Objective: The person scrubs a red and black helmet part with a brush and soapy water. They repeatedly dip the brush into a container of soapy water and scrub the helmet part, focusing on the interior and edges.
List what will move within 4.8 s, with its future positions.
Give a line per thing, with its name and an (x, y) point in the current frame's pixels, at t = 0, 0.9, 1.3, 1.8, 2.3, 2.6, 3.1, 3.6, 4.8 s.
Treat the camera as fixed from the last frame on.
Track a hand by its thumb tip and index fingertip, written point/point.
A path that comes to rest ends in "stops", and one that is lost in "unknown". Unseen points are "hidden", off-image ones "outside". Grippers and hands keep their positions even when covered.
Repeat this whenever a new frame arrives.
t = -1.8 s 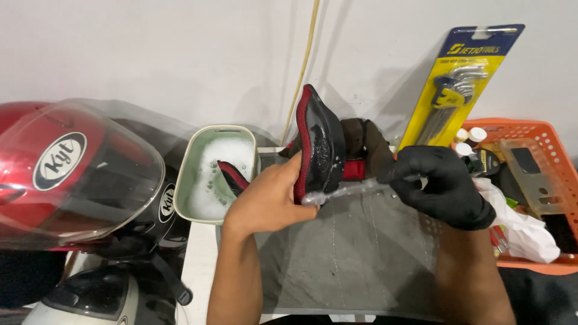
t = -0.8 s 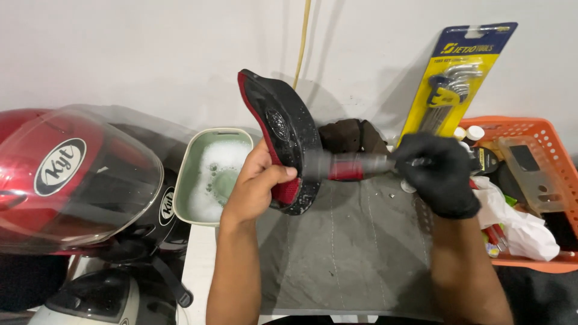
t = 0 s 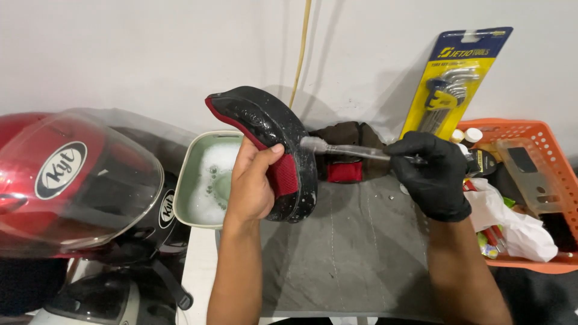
red and black curved helmet pad: (286, 152) (290, 151) (301, 154) (313, 161) (312, 163) (316, 171) (318, 181) (327, 188) (330, 175)
clear toothbrush: (361, 152) (368, 176) (373, 176) (375, 177) (376, 154) (380, 163) (386, 177) (390, 136) (372, 165)
left hand: (276, 152)/(270, 120) (291, 148)/(288, 115) (293, 172)/(304, 150) (294, 186)/(294, 184) (291, 190)/(285, 188) (290, 193)/(280, 193) (287, 201)/(276, 199) (295, 204)/(281, 200) (307, 196)/(333, 178)
right hand: (392, 151)/(393, 151) (393, 171)/(397, 172) (400, 166)/(404, 165) (405, 166)/(403, 165) (415, 146)/(415, 146) (414, 156)/(419, 154) (414, 160)/(416, 157) (423, 139)/(423, 130) (402, 159)/(398, 158)

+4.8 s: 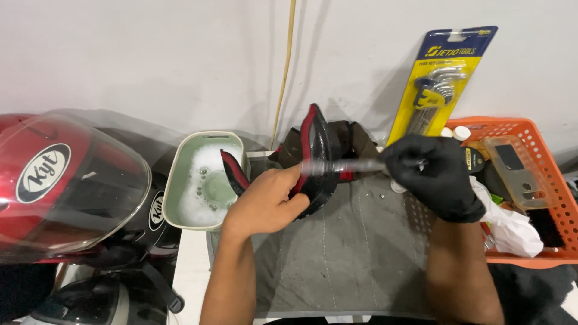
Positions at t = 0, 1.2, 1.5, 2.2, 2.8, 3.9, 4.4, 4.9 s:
red and black curved helmet pad: (320, 176) (323, 178) (322, 176) (307, 153) (297, 153) (287, 156) (279, 151) (272, 153)
clear toothbrush: (361, 165) (371, 138) (366, 156) (347, 183) (358, 177) (355, 166) (360, 162) (352, 190)
left hand: (297, 198)/(323, 179) (302, 196)/(292, 207) (300, 197)/(300, 204) (310, 201)/(315, 156) (302, 201)/(310, 172) (288, 169)/(281, 131) (274, 157)/(263, 124) (266, 151)/(246, 118)
right hand: (391, 159)/(386, 158) (397, 135)/(394, 128) (389, 146)/(396, 142) (372, 174)/(380, 176) (386, 165)/(390, 166) (389, 156)/(386, 155) (396, 152)/(393, 153) (373, 171)/(378, 172)

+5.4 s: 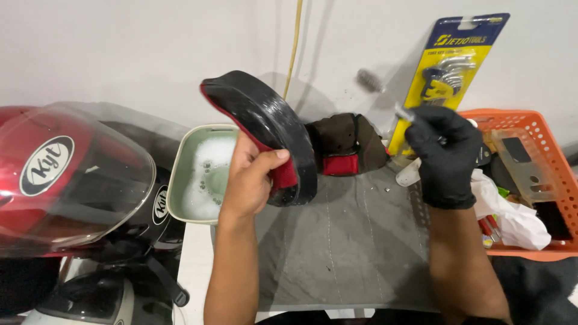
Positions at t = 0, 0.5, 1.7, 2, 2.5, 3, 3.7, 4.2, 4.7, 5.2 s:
red and black curved helmet pad: (283, 140) (310, 144) (327, 181) (326, 183) (325, 194) stops
clear toothbrush: (396, 107) (362, 148) (346, 164) (354, 174) (363, 176) (361, 177) (359, 181) (357, 184) (354, 179) (356, 185)
left hand: (282, 156)/(267, 116) (306, 154)/(315, 132) (320, 191)/(307, 167) (322, 193)/(308, 166) (320, 208)/(314, 174) (318, 203)/(318, 177) (324, 199)/(321, 175) (323, 196)/(316, 176) (315, 191)/(312, 177) (316, 191)/(314, 177)
right hand: (406, 126)/(420, 113) (363, 174)/(363, 176) (365, 170)/(366, 170) (371, 164)/(372, 165) (378, 160)/(380, 160) (378, 161)/(378, 160) (371, 167)/(370, 165) (361, 172)/(360, 184) (366, 167)/(362, 187) (363, 168)/(365, 183)

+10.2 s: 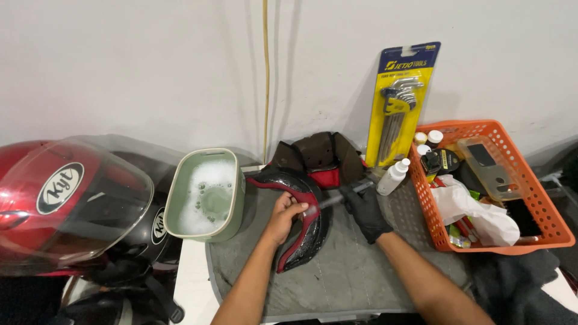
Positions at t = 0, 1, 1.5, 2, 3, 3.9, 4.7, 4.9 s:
left hand: (303, 207)/(302, 195) (300, 203)/(301, 195) (293, 192)/(299, 200) stops

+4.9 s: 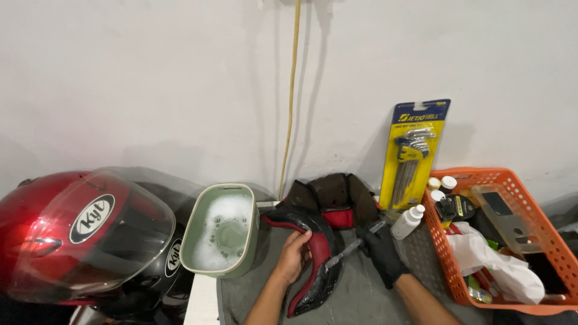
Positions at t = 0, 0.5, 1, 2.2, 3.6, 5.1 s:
clear toothbrush: (355, 245) (354, 242) (351, 235) (353, 233) (358, 232) (355, 225)
left hand: (310, 232)/(310, 237) (313, 238)/(312, 236) (312, 238)/(312, 236) (310, 239)/(307, 239) (308, 244)/(308, 235) (311, 248)/(296, 247)
right hand: (358, 228)/(369, 236) (359, 227)/(367, 238) (361, 222)/(364, 241) (362, 220)/(366, 238) (367, 217)/(369, 231) (367, 216)/(364, 238)

